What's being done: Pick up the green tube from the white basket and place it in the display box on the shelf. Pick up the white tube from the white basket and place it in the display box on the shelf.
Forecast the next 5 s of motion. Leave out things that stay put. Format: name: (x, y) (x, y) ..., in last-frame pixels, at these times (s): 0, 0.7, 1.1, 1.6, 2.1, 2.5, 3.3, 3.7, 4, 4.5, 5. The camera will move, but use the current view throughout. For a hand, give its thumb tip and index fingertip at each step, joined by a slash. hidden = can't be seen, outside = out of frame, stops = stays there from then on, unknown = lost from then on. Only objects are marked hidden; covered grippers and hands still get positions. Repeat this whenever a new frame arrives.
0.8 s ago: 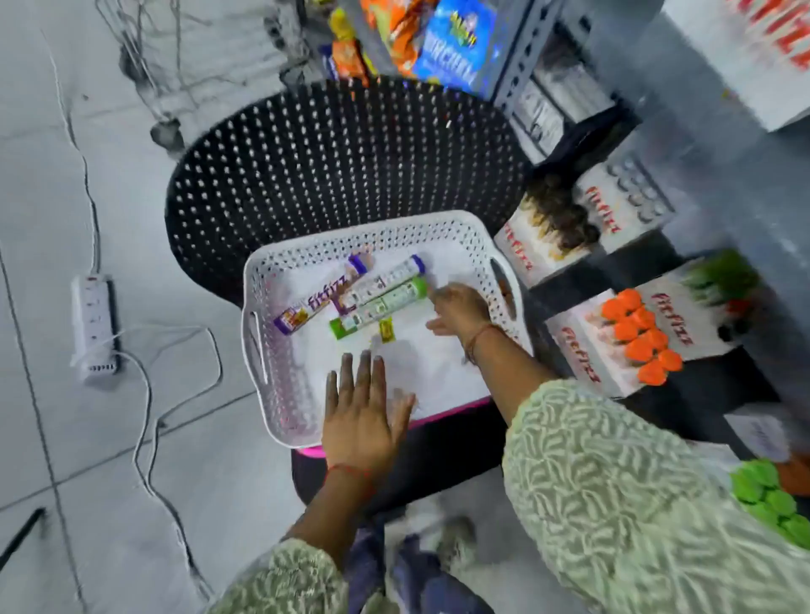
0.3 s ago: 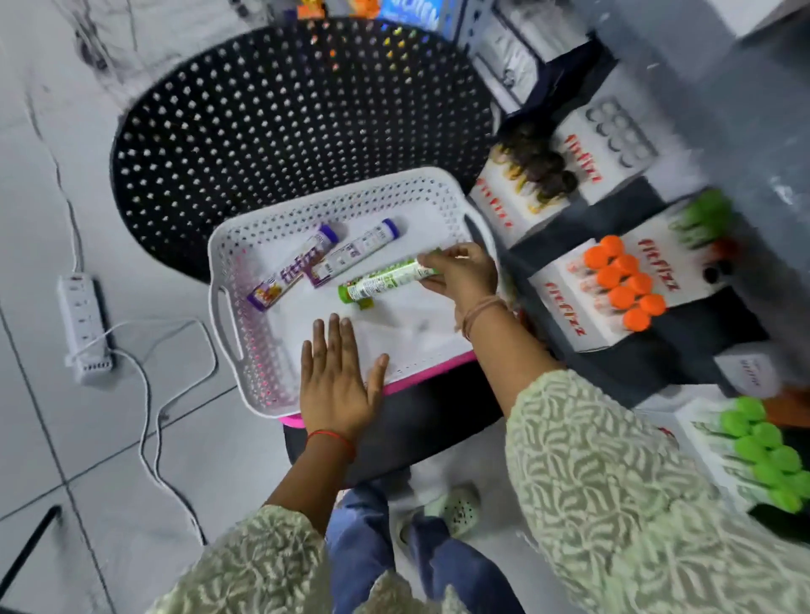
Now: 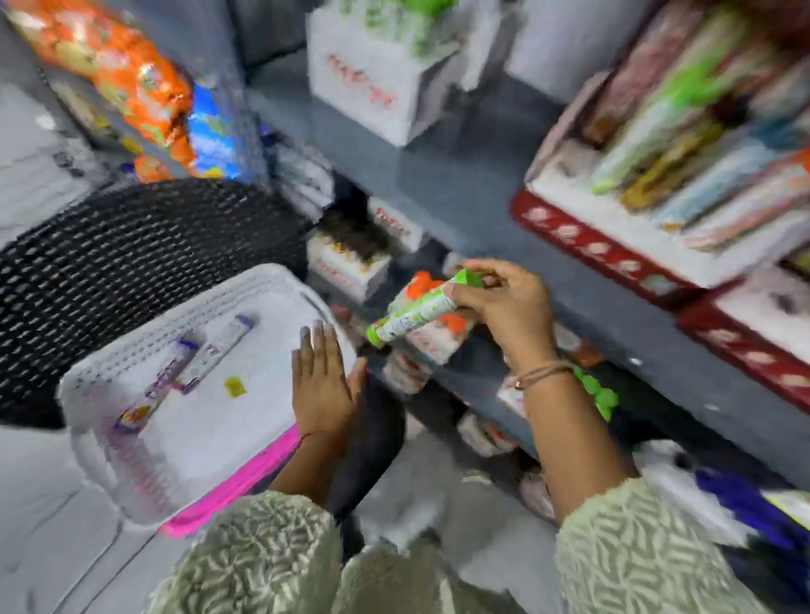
green-capped tube: (424, 308) outside outside outside outside stops
white tube with purple cap: (214, 353) (214, 353) (214, 353) (214, 353) (214, 353) (214, 353) (292, 331) (785, 252) outside outside outside
left hand: (363, 349)/(329, 335) (671, 347)/(598, 296) (670, 348)/(601, 291) (678, 355)/(607, 290) (647, 344)/(605, 284) (322, 385)/(282, 361) (274, 404)/(231, 396) (584, 307)/(545, 261) (687, 329)/(624, 267) (684, 334)/(623, 269) (675, 348)/(637, 270)
right hand: (445, 293)/(454, 270) outside outside outside outside (376, 311)/(372, 315) (310, 307)/(326, 294) (802, 196)/outside outside outside outside

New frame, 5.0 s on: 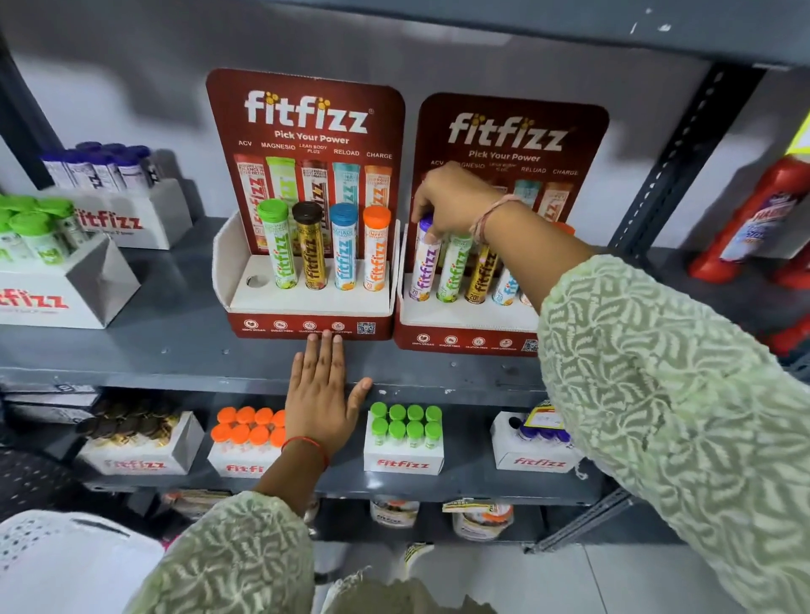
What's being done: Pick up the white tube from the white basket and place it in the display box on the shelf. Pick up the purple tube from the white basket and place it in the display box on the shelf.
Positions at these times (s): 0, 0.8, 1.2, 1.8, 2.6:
white tube with purple cap: (424, 258) hidden hidden (365, 246) hidden
purple fitfizz tube: outside outside outside (130, 303) (221, 232)
left hand: (367, 379)/(333, 333) outside outside (192, 403)/(163, 396) (233, 358)/(201, 334)
right hand: (427, 244)/(416, 224) outside outside (176, 284)/(183, 263) (222, 201)/(224, 184)

